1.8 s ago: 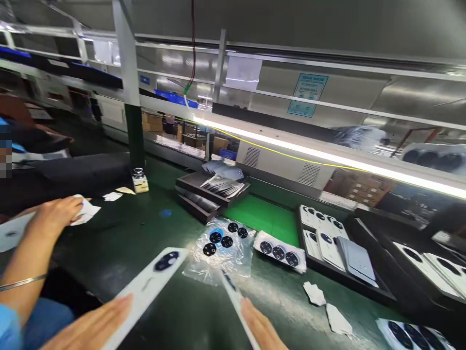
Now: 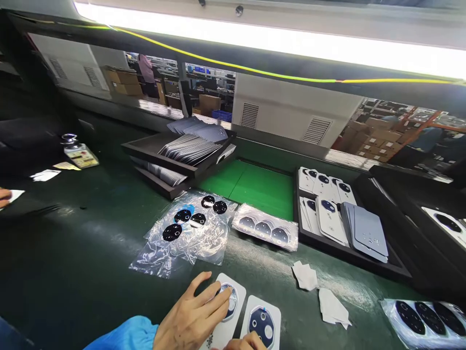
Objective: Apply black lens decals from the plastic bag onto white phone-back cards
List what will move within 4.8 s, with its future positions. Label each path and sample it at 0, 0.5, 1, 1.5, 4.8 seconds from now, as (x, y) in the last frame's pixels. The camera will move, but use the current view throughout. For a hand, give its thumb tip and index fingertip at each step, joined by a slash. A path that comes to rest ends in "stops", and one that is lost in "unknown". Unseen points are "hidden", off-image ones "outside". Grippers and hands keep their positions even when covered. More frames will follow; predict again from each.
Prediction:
white phone-back card: (221, 317) (215, 323) (211, 329) (211, 334) (218, 344)
white phone-back card: (260, 332) (260, 332) (260, 332) (260, 332) outside
left hand: (221, 304)/(232, 304) (224, 282)/(234, 287) (230, 279)/(234, 291) (233, 281)/(235, 296) (261, 305)/(272, 324)

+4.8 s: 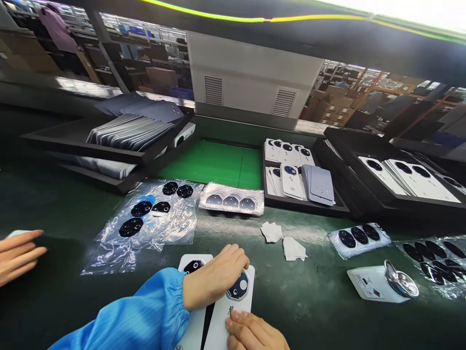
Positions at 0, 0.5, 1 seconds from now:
left hand: (233, 264)/(243, 275) (235, 268)/(241, 279) (232, 277)/(232, 290)

